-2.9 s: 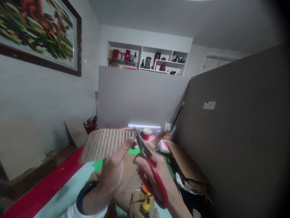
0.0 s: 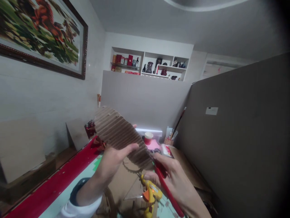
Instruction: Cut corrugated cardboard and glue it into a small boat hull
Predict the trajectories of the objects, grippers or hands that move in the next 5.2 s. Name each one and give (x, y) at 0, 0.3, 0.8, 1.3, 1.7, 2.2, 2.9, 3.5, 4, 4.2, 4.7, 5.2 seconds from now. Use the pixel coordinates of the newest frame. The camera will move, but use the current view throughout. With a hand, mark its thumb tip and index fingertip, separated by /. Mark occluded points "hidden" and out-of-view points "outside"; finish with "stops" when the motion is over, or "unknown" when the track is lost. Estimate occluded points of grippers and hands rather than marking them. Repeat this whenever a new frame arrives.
oval corrugated cardboard piece: (121, 137) (125, 138) (125, 139) (128, 143) (132, 147) (137, 153) (138, 157) (143, 166) (141, 163) (144, 172) (143, 173) (141, 194)
left hand: (137, 141)/(132, 126) (138, 143)/(135, 128) (132, 137)/(127, 124) (135, 139)/(133, 132) (137, 144)/(138, 142) (142, 146)/(144, 141) (138, 140)/(141, 137) (143, 149)/(147, 144) (142, 147)/(145, 142) (140, 147)/(145, 142) (145, 154)/(150, 148) (150, 169)/(155, 165)
right hand: (141, 171)/(155, 175) (143, 166)/(159, 177) (143, 169)/(151, 170) (142, 173)/(157, 176) (145, 167)/(158, 178) (145, 166)/(158, 177) (144, 166)/(157, 178) (145, 165)/(153, 175) (144, 169)/(153, 173) (143, 166)/(160, 179) (142, 171)/(160, 181) (141, 168)/(159, 181)

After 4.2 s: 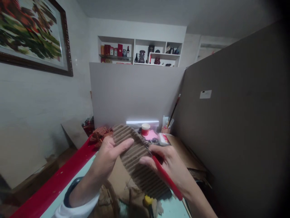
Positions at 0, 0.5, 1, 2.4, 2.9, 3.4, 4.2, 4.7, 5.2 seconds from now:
red-handled scissors: (157, 163) (155, 164) (153, 161) (168, 190) stops
oval corrugated cardboard piece: (138, 162) (137, 164) (136, 184) (63, 163) (42, 185) outside (90, 217) (107, 211) (112, 207)
cardboard boat hull: (107, 200) (107, 200) (107, 200) (105, 216) (103, 182) (120, 151) (118, 182) (124, 185) (128, 195)
left hand: (133, 138)/(137, 133) (138, 145)/(143, 138) (144, 159)/(149, 154) (55, 128)/(63, 130) unknown
right hand: (137, 157)/(155, 167) (136, 161)/(155, 169) (135, 159)/(154, 168) (118, 208)/(122, 204) (122, 201)/(114, 199) (133, 185)/(121, 188) (121, 197)/(114, 192) (118, 173)/(118, 162) (122, 174)/(123, 166)

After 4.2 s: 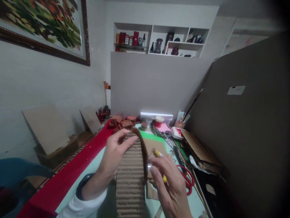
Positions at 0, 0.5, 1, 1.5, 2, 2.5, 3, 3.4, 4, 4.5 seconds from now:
oval corrugated cardboard piece: (130, 176) (138, 176) (140, 175) (139, 180) (144, 182) (143, 188) (135, 167) (132, 159) (131, 151) (141, 146)
cardboard boat hull: (143, 159) (147, 161) (149, 168) (150, 183) (145, 178) (141, 178) (138, 161) (136, 157) (134, 150) (138, 156)
left hand: (138, 136)/(136, 137) (144, 142)/(143, 141) (142, 142)/(145, 142) (143, 142)/(143, 140) (143, 142)/(146, 142) (141, 141)/(142, 143) (127, 133)/(129, 134) (124, 131)/(125, 133) (119, 130)/(119, 130) (125, 134)/(122, 135)
right hand: (150, 168)/(145, 163) (144, 152)/(144, 142) (145, 153)/(145, 148) (146, 154)/(144, 149) (147, 152)/(144, 148) (142, 155)/(144, 150) (137, 160)/(134, 151) (134, 169)/(131, 160) (137, 168)/(137, 164) (152, 150)/(154, 145)

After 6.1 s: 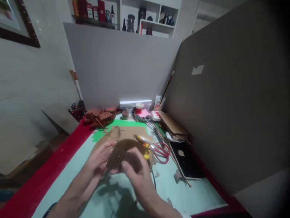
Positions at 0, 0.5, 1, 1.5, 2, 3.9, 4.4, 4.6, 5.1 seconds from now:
red-handled scissors: (156, 150) (158, 150) (157, 150) (157, 157) (148, 157) (186, 168) (168, 163) (168, 154) (167, 147)
oval corrugated cardboard piece: (123, 156) (90, 170) (81, 195) (94, 206) (139, 172) (123, 155) (124, 180) (124, 178) (131, 168)
left hand: (113, 149)/(117, 140) (94, 154)/(95, 144) (85, 177)/(85, 173) (100, 197)/(100, 186) (133, 168)/(135, 170) (125, 142)/(126, 127) (130, 170)/(134, 164) (125, 155)/(128, 156) (129, 167)/(131, 164)
right hand: (122, 159)/(125, 159) (156, 154)/(152, 149) (157, 157)/(155, 147) (151, 151)/(152, 151) (147, 167)/(149, 162) (177, 167)/(175, 166) (153, 179)/(157, 162) (151, 159)/(159, 154) (148, 146)/(155, 143)

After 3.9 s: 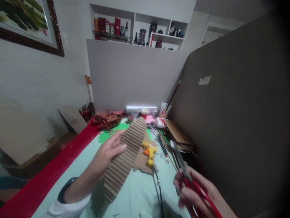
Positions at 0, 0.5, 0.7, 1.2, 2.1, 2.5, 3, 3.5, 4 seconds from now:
red-handled scissors: (188, 179) (172, 173) (173, 163) (173, 155) (163, 186) (167, 159) (158, 158) (157, 160) (163, 164)
oval corrugated cardboard piece: (126, 157) (125, 181) (125, 179) (132, 170) (130, 163) (135, 151) (139, 158) (140, 152) (142, 163)
left hand: (129, 145)/(131, 131) (131, 172)/(135, 167) (128, 157)/(130, 158) (130, 169)/(133, 167) (135, 140)/(135, 133) (136, 130)/(136, 127) (142, 137)/(142, 131) (142, 138)/(144, 134) (148, 146)/(150, 142)
right hand: (178, 176)/(177, 175) (152, 182)/(158, 168) (151, 163)/(161, 160) (149, 150)/(157, 149) (152, 176)/(154, 169) (154, 160)/(153, 156) (146, 156)/(147, 158) (147, 158)/(150, 165) (149, 160)/(160, 170)

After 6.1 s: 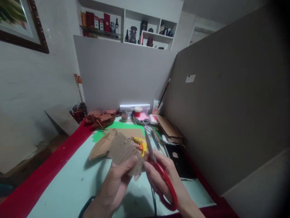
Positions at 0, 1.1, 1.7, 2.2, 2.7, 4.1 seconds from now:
red-handled scissors: (156, 167) (156, 176) (157, 177) (157, 179) (161, 181) (162, 181)
oval corrugated cardboard piece: (125, 153) (120, 144) (120, 145) (119, 147) (125, 149) (128, 152)
left hand: (136, 153)/(132, 139) (135, 147)/(133, 146) (135, 149)/(131, 136) (136, 152)/(132, 138) (127, 146)/(120, 134) (138, 153)/(135, 142)
right hand: (142, 163)/(147, 167) (143, 180)/(145, 173) (146, 170)/(155, 180) (143, 183)/(147, 175) (147, 182)/(151, 178) (144, 185)/(154, 178)

